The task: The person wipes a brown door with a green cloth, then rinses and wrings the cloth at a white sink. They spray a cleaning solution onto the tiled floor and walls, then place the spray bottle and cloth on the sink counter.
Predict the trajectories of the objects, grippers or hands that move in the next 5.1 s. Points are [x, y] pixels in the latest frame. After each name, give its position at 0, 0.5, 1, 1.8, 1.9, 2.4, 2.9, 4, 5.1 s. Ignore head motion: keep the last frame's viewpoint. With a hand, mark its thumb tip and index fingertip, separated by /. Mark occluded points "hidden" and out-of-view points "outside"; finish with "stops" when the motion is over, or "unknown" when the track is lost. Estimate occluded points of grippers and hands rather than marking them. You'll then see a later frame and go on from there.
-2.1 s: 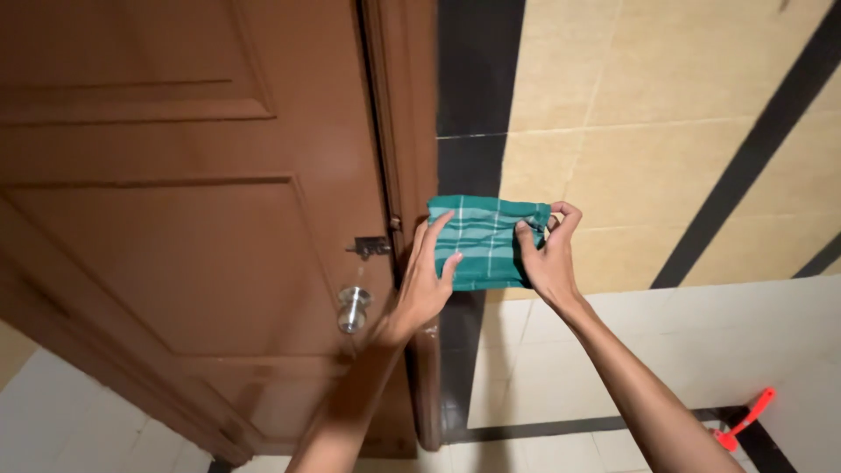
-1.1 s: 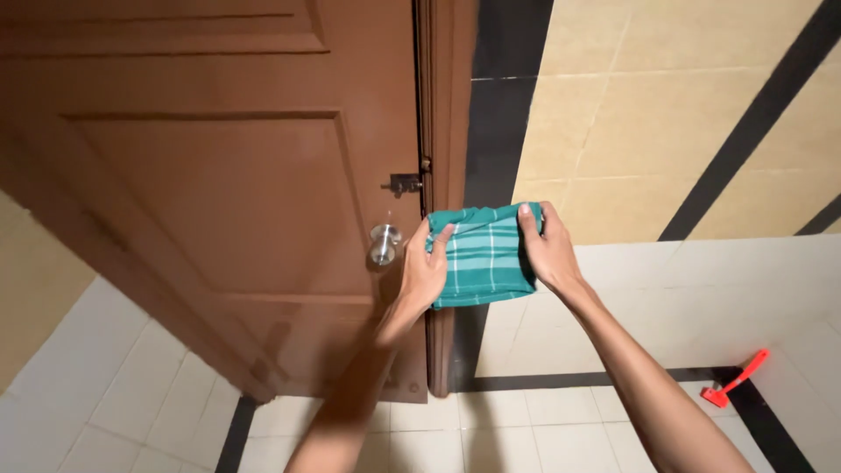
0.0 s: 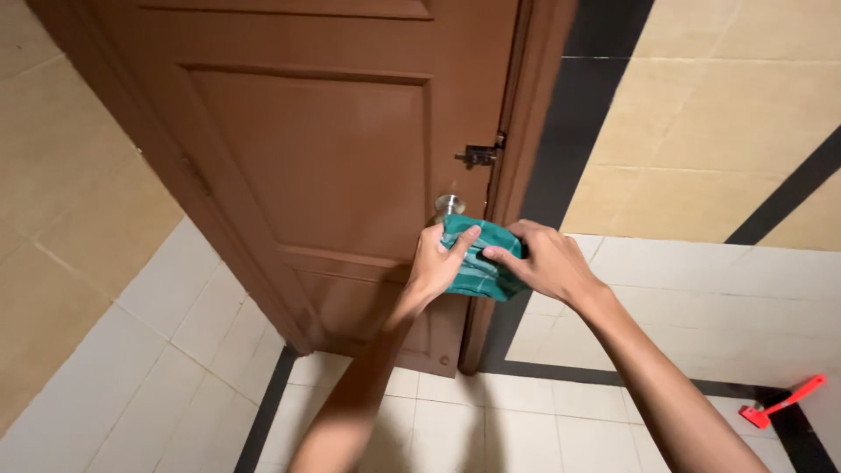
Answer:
green plaid cloth: [481, 259] [406, 240] [304, 232] [89, 250] [18, 257] outside outside outside outside
left hand: [476, 230]/[479, 235] [376, 205]/[384, 210] [265, 217]/[273, 215] [26, 263]/[25, 273] outside outside outside outside outside
right hand: [488, 250]/[507, 245] [425, 228]/[441, 210] [331, 191]/[340, 193] [122, 222]/[131, 217] [47, 221]/[60, 213] outside outside outside outside

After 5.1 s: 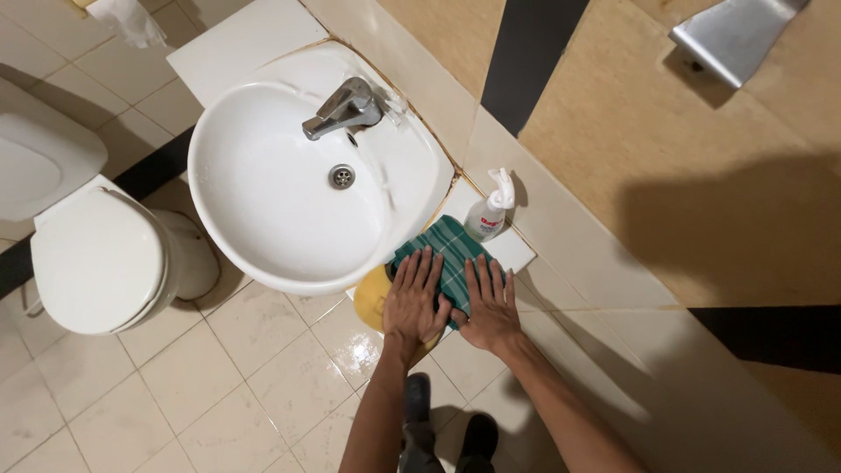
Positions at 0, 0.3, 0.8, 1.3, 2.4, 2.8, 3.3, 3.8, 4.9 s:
green plaid cloth: [447, 260] [451, 276] [490, 378] [490, 378] hidden hidden hidden hidden hidden
clear spray bottle with white trigger: [488, 215] [488, 215] [519, 329] [723, 450] hidden hidden hidden hidden hidden
left hand: [443, 298]/[437, 255] [455, 308]/[443, 262] [507, 290]/[501, 247] [586, 303]/[600, 257] unknown
right hand: [453, 312]/[472, 262] [469, 313]/[482, 266] [520, 286]/[522, 262] [589, 300]/[629, 238] unknown

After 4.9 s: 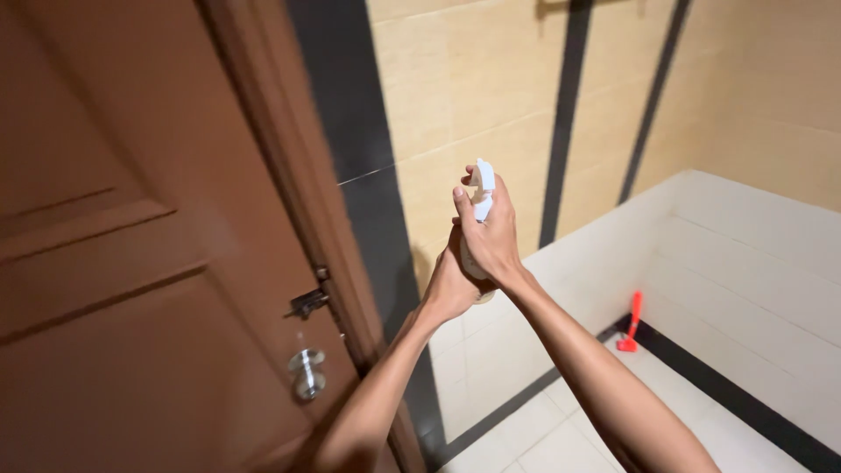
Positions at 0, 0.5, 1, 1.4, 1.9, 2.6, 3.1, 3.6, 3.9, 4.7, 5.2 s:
clear spray bottle with white trigger: [477, 244] [509, 261] [488, 306] [484, 323] [540, 329] [623, 316] [565, 354] [521, 392] [520, 390] [589, 368] [588, 372]
left hand: [502, 269]/[479, 221] [533, 289]/[513, 233] [515, 323]/[492, 279] [513, 335]/[498, 310] [571, 347]/[540, 306] [661, 337]/[624, 296] [593, 374]/[554, 331] [552, 409]/[511, 361] [549, 410]/[510, 361] [616, 388]/[588, 349] [612, 389]/[580, 361]
right hand: [457, 189]/[467, 169] [492, 204]/[504, 215] [465, 261]/[474, 246] [452, 274]/[462, 276] [510, 280]/[516, 276] [595, 263]/[606, 284] [534, 307]/[538, 304] [489, 350]/[498, 353] [494, 345]/[498, 342] [566, 315]/[579, 325] [559, 327]/[564, 330]

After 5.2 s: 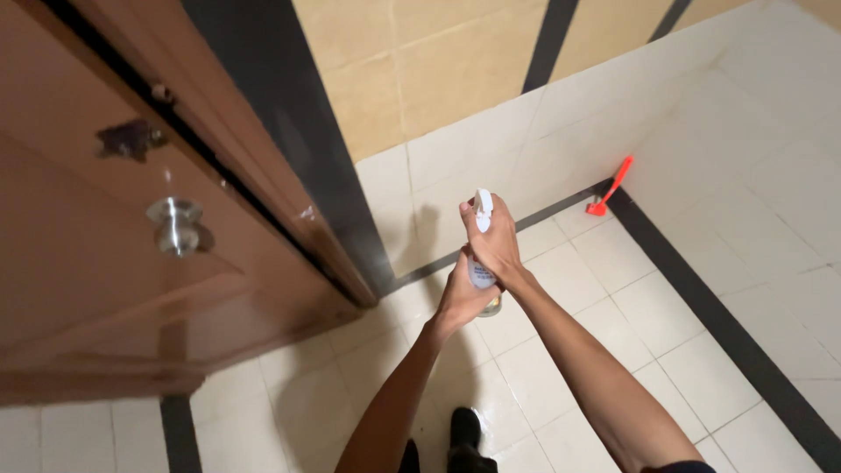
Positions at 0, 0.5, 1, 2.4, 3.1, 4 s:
clear spray bottle with white trigger: [484, 263] [432, 303] [415, 332] [457, 353] [484, 340] [491, 305]
left hand: [504, 285]/[484, 246] [458, 317]/[435, 281] [439, 352]/[416, 312] [478, 370]/[455, 334] [503, 361]/[487, 327] [512, 331]/[493, 279]
right hand: [463, 207]/[473, 209] [406, 254]/[416, 257] [390, 288]/[398, 284] [437, 308]/[447, 314] [471, 292]/[481, 298] [479, 250]/[492, 256]

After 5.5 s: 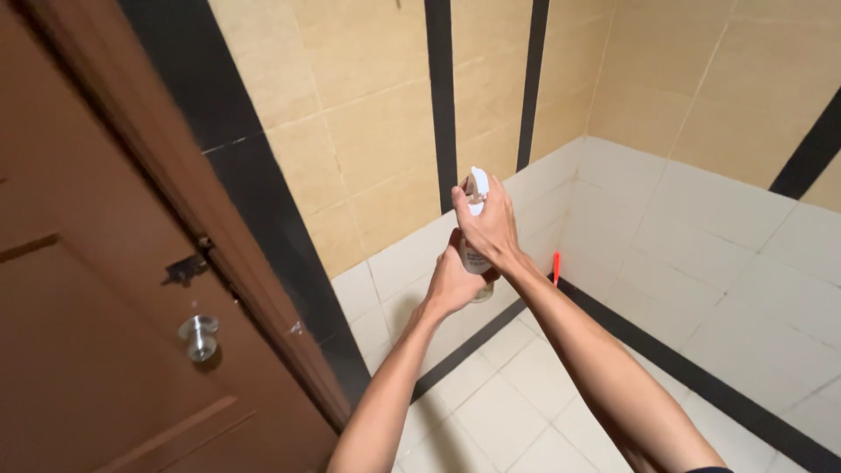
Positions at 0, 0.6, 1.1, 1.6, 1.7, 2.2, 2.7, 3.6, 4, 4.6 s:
clear spray bottle with white trigger: [477, 244] [504, 220] [506, 256] [508, 296] [511, 308] [516, 342] [519, 348] [514, 280] [542, 226] [575, 123]
left hand: [500, 269]/[473, 228] [526, 241]/[498, 214] [523, 269]/[495, 248] [527, 309]/[502, 293] [529, 321]/[506, 309] [535, 356]/[513, 345] [538, 360]/[515, 346] [535, 297]/[507, 274] [567, 245]/[537, 223] [602, 141]/[566, 116]
right hand: [455, 189]/[467, 190] [487, 171]/[492, 174] [486, 215]/[494, 225] [490, 261]/[495, 263] [492, 273]/[497, 275] [497, 312]/[502, 317] [498, 317]/[503, 324] [495, 236]/[500, 241] [523, 180]/[528, 182] [556, 67]/[565, 85]

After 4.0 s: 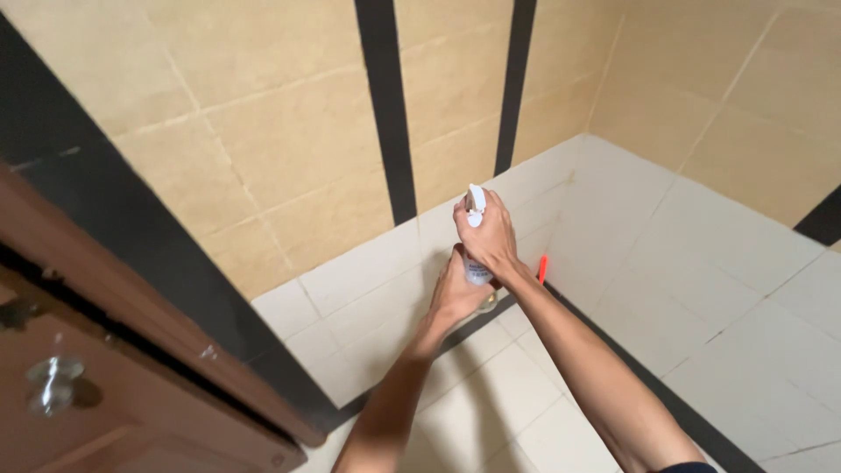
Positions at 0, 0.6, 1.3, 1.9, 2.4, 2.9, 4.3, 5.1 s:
clear spray bottle with white trigger: [478, 259] [516, 149] [512, 189] [501, 252] [499, 285] [512, 218] [587, 104] [558, 182]
left hand: [504, 283]/[477, 251] [545, 174]/[509, 136] [528, 211]/[502, 178] [517, 270]/[495, 251] [517, 300]/[496, 282] [527, 236]/[509, 217] [605, 124]/[578, 98] [574, 192]/[550, 185]
right hand: [459, 207]/[468, 207] [496, 81]/[508, 101] [496, 138]/[505, 142] [487, 211]/[493, 213] [484, 251]/[488, 257] [503, 176]/[507, 176] [578, 50]/[582, 50] [545, 150]/[548, 150]

